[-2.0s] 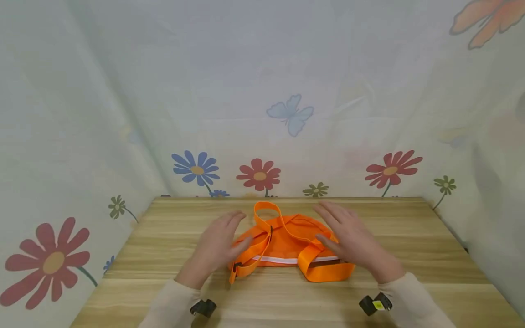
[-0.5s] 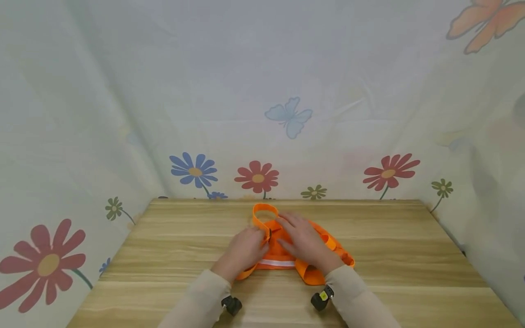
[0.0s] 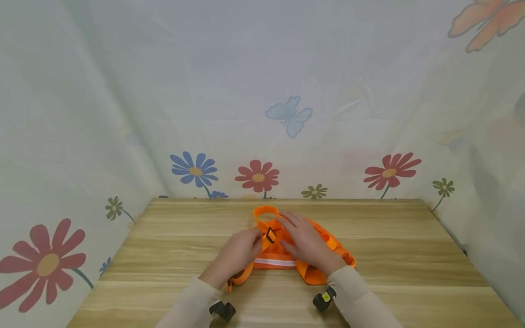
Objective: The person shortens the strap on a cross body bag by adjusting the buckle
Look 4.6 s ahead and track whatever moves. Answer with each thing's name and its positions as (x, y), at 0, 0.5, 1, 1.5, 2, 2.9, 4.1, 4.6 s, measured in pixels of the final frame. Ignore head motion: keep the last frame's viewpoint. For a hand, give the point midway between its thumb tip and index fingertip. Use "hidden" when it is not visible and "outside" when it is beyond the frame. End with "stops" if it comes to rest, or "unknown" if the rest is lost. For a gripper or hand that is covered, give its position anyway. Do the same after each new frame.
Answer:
left hand: (258, 239) (255, 233) (249, 229) (259, 240) (262, 241) (264, 244) (261, 243) (264, 248)
right hand: (272, 228) (266, 227) (270, 235) (276, 241) (277, 242) (270, 245) (276, 248) (268, 252)

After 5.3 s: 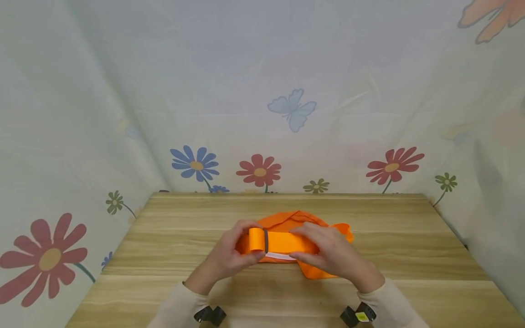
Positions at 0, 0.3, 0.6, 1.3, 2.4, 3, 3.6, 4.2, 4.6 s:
left hand: (259, 239) (260, 240) (259, 242) (261, 243) (266, 246) (259, 245) (242, 244) (227, 247) (218, 247)
right hand: (284, 244) (280, 244) (277, 244) (274, 245) (274, 247) stops

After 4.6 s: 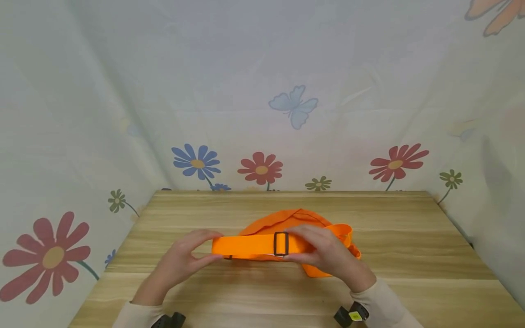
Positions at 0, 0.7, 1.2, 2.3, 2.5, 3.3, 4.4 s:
left hand: (219, 246) (259, 247) (269, 241) (265, 238) (266, 238) (267, 238) (258, 235)

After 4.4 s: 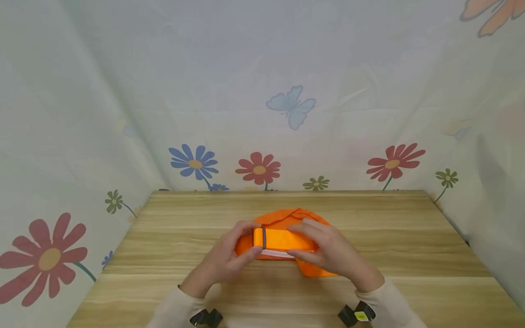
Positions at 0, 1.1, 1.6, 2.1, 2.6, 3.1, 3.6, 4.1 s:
left hand: (257, 235) (265, 240) (258, 237) (257, 236) (262, 242) (259, 240) (266, 245) (266, 247)
right hand: (281, 240) (268, 247) (279, 243) (278, 242) (273, 246) stops

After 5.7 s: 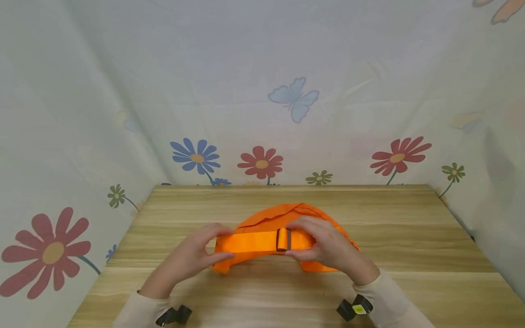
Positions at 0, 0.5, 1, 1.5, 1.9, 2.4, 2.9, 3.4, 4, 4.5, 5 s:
left hand: (231, 243) (228, 245) (273, 242) (265, 235) (263, 234) (264, 231) (267, 233) (268, 231) (261, 229) (266, 231) (265, 231)

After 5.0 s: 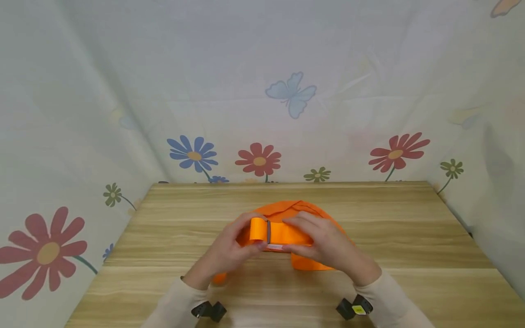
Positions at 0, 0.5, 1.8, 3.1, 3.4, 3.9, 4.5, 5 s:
left hand: (263, 230) (259, 228) (268, 236) (267, 238) (265, 239) (251, 237) (228, 242) (225, 241)

